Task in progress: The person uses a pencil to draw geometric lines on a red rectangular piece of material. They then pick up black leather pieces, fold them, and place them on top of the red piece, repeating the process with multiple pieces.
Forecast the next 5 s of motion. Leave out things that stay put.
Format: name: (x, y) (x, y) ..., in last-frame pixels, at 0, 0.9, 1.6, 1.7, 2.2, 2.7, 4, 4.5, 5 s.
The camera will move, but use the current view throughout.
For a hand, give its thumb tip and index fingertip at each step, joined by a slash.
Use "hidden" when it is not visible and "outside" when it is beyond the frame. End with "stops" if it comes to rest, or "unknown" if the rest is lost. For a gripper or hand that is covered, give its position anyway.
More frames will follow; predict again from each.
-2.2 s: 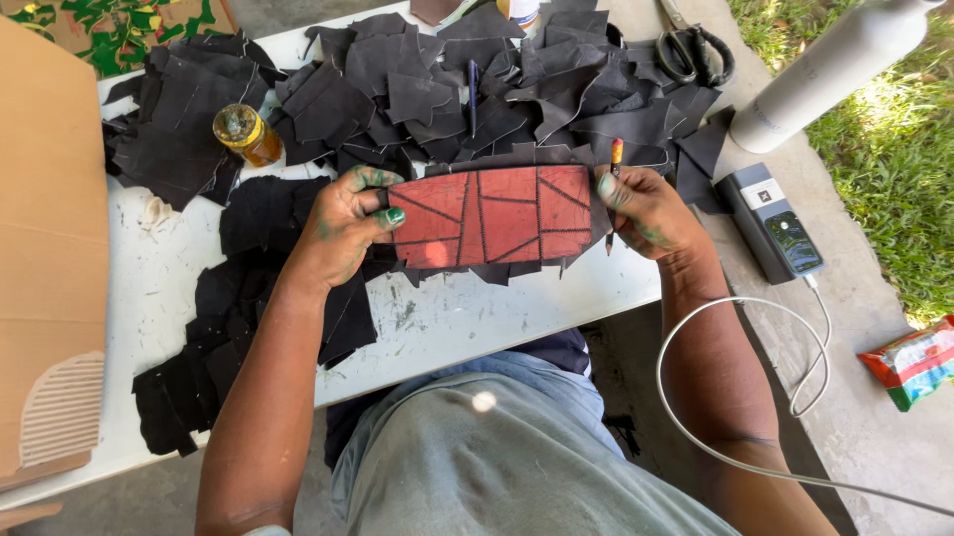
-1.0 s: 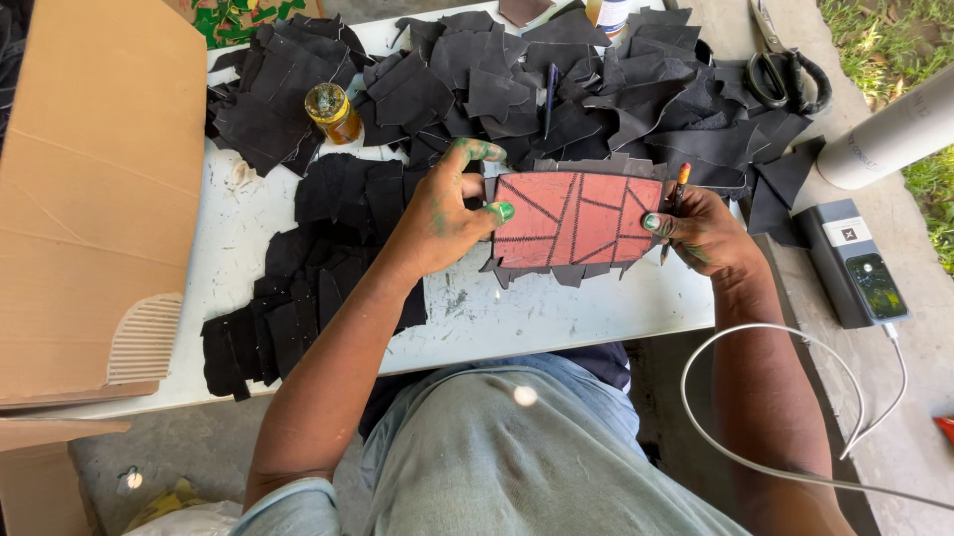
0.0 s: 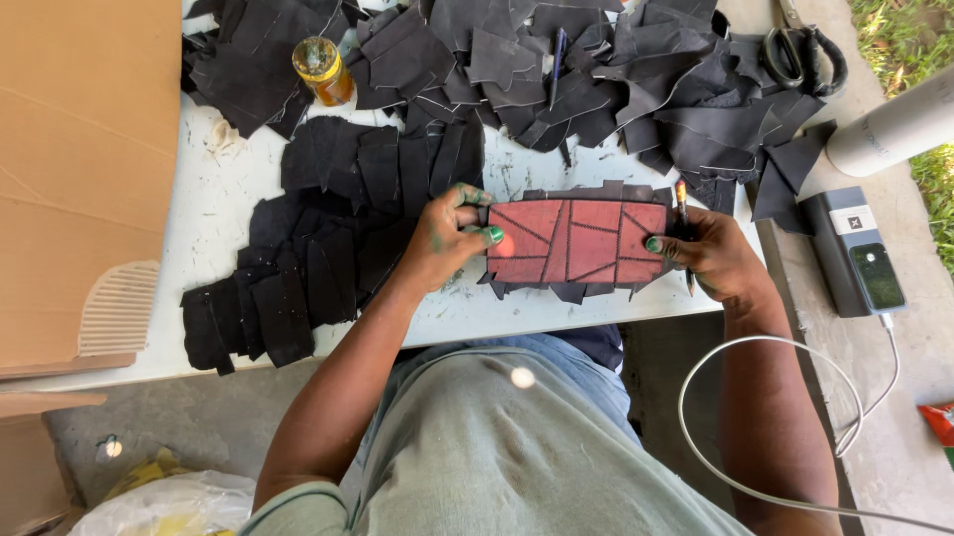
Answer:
red rectangular template with black lines: (575, 241) (568, 249) (561, 252) (562, 255) (570, 252) (567, 258) (584, 247) (547, 261) (548, 262)
black pencil with orange eraser: (684, 226) (661, 222) (666, 235) (666, 236) (662, 230) (584, 193) (491, 202) (531, 165) (642, 184)
black leather patchwork panel: (578, 243) (569, 252) (565, 252) (566, 254) (571, 253) (552, 252) stops
left hand: (496, 234)/(491, 204) (502, 232)/(499, 203) (497, 248)/(487, 218) (498, 247)/(491, 215) (503, 241)/(530, 221) (581, 302)/(566, 240) (580, 295)/(563, 266) (571, 302)/(577, 249) (565, 302)/(580, 253)
right hand: (650, 243)/(653, 236) (639, 254)/(666, 246) (647, 270)/(656, 239) (647, 268)/(657, 236) (645, 266)/(658, 239) (552, 193)/(548, 196) (494, 223)/(498, 213) (512, 210)/(514, 208) (618, 221)/(619, 218)

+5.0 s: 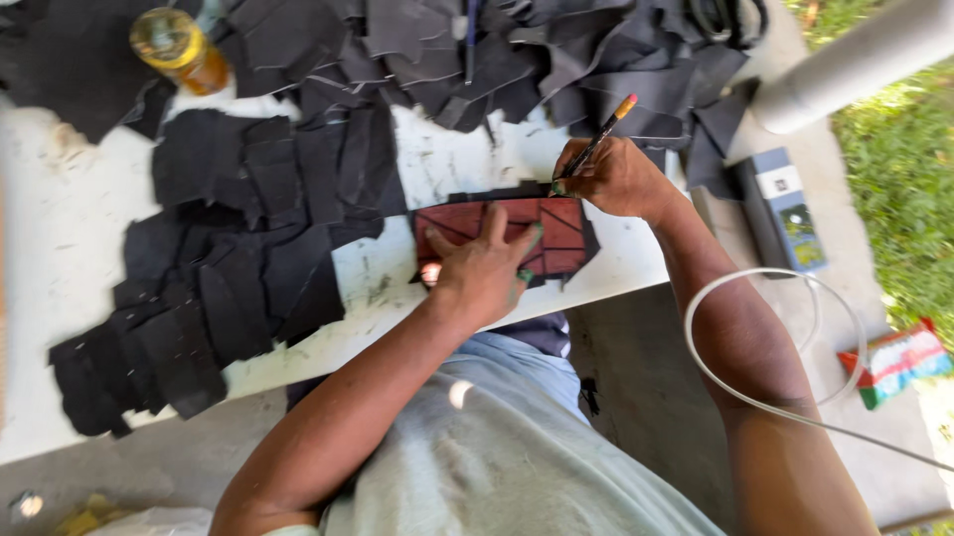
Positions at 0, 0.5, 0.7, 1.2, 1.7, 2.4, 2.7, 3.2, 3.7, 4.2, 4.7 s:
black pencil with orange eraser: (593, 143) (503, 151) (438, 136) (471, 140) (517, 134) (574, 153) (626, 146) (634, 161) (636, 154) (629, 173) (631, 197)
left hand: (521, 281)/(532, 225) (526, 277)/(537, 222) (521, 272)/(539, 227) (518, 271)/(544, 221) (523, 273)/(542, 219) (520, 271)/(538, 228) (521, 271)/(557, 227) (534, 254)/(560, 223) stops
right hand: (570, 187)/(571, 183) (529, 188)/(532, 175) (444, 184)/(451, 172) (453, 187)/(453, 179) (490, 185)/(502, 189) (540, 192)/(544, 183) (576, 183)/(581, 178) (592, 189)/(598, 180) (594, 186)/(598, 179) (590, 197)/(597, 191) (598, 219)/(595, 216)

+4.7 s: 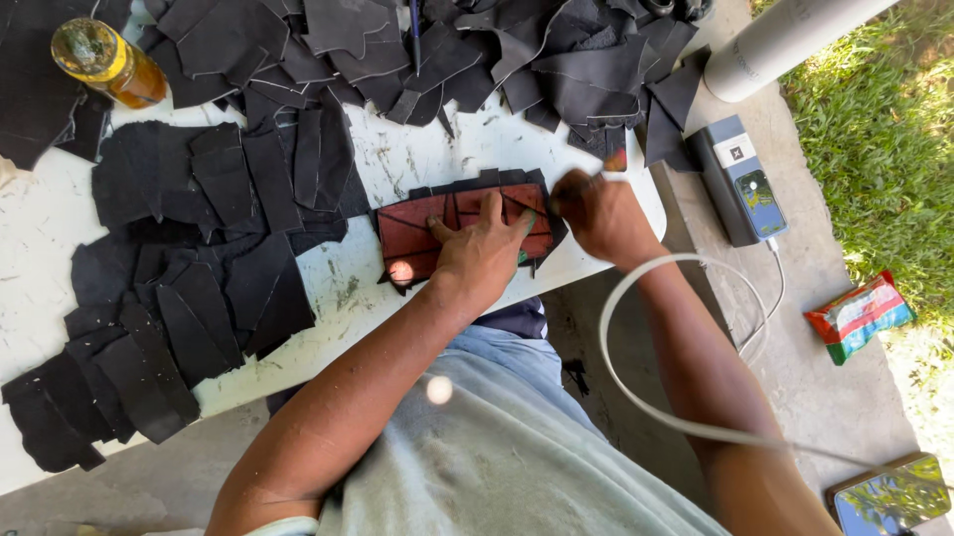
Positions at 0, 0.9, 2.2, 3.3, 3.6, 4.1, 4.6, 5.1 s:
black pencil with orange eraser: (593, 179) (590, 216) (582, 243) (595, 235) (556, 250) (552, 252) (535, 269) (594, 269)
left hand: (500, 249)/(522, 208) (499, 244)/(520, 205) (501, 236)/(528, 218) (500, 234)/(520, 218) (491, 238)/(521, 223) (462, 245)/(502, 221) (459, 252)/(502, 229) (433, 248)/(484, 234)
right hand: (562, 204)/(560, 202) (562, 242)/(562, 232) (540, 259)/(535, 253) (550, 256)/(551, 247) (516, 267)/(515, 255) (510, 269)/(510, 258) (493, 282)/(486, 275) (536, 272)/(531, 269)

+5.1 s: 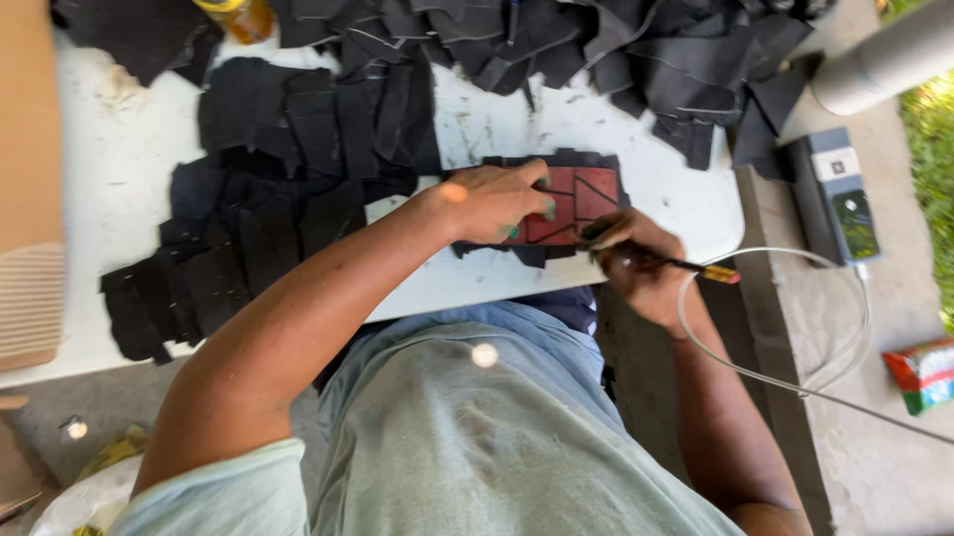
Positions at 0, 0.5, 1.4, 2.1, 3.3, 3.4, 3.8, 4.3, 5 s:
black pencil with orange eraser: (666, 261) (525, 266) (555, 248) (519, 257) (514, 190) (488, 198) (487, 189) (496, 193) (486, 203)
left hand: (502, 219)/(555, 212) (477, 217)/(546, 217) (476, 221)/(536, 219) (479, 228)/(544, 221) (548, 300)/(534, 241) (547, 298)/(543, 234) (551, 292)/(554, 235) (550, 292)/(557, 234) (559, 277)/(569, 223)
right hand: (604, 255)/(600, 251) (487, 267)/(485, 254) (507, 262)/(507, 249) (488, 262)/(487, 254) (483, 227)/(481, 221) (467, 231)/(480, 225) stops

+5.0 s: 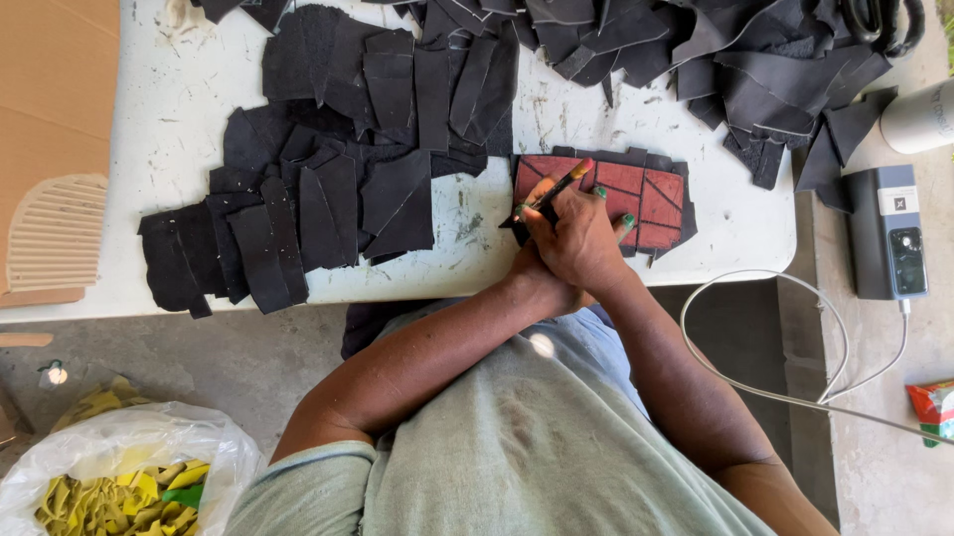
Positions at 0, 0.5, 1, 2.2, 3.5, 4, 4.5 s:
red rectangular template with black lines: (599, 201) (606, 195) (594, 205) (628, 208) (587, 182) stops
black pencil with orange eraser: (553, 192) (542, 135) (591, 89) (679, 158) (817, 75) (836, 88) (862, 146)
black leather patchwork panel: (604, 203) (604, 203) (604, 203) (627, 212) (641, 48) (666, 94) outside
left hand: (606, 277)/(626, 224) (601, 297)/(612, 224) (595, 242)/(625, 206) (568, 240)/(579, 171) (536, 48)/(594, 31) (581, 90)/(584, 56) outside
right hand: (526, 213)/(538, 214) (531, 168)/(549, 164) (561, 136)/(567, 132) (705, 195)/(710, 173) (714, 128)/(745, 72) (740, 147)/(766, 96) (792, 165)/(789, 133)

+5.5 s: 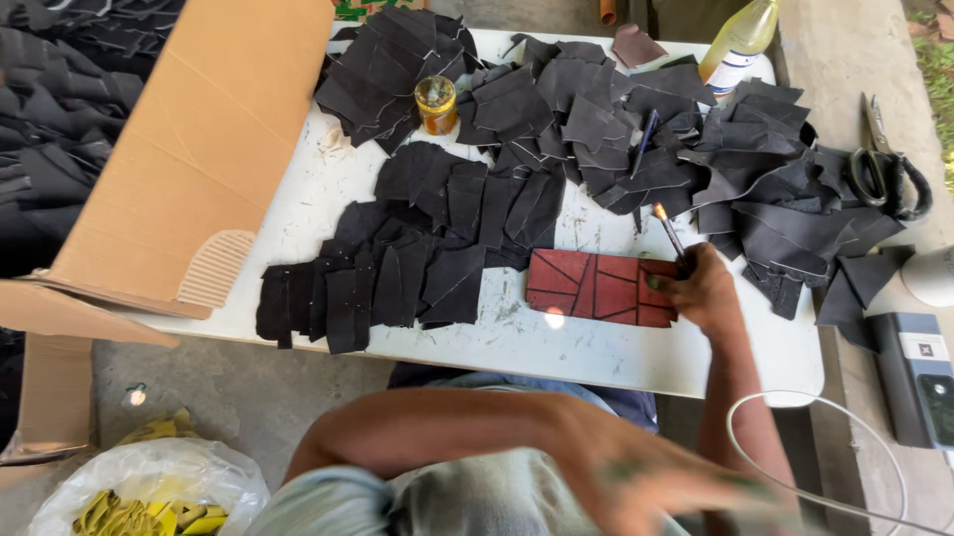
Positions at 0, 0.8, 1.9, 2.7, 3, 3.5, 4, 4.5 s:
red rectangular template with black lines: (602, 287) (691, 260) stops
black pencil with orange eraser: (674, 240) (598, 279) (530, 301) (386, 297) (409, 274) (548, 147) stops
black leather patchwork panel: (315, 304) (315, 304) (315, 304) (291, 297) (229, 271) (534, 259) (603, 295) (601, 297)
left hand: outside (461, 379)/(465, 352) (321, 259)/(308, 242) (333, 273)/(319, 268) (197, 268)/(185, 252) (475, 221)/(500, 209) (539, 276)/(549, 257) (533, 281)/(545, 252)
right hand: (657, 283)/(689, 267) (599, 285)/(605, 276) (545, 301)/(538, 285) (395, 331)/(382, 275) (434, 287)/(420, 244) (597, 250)/(593, 235) (678, 292)/(689, 284) (672, 301)/(675, 295)

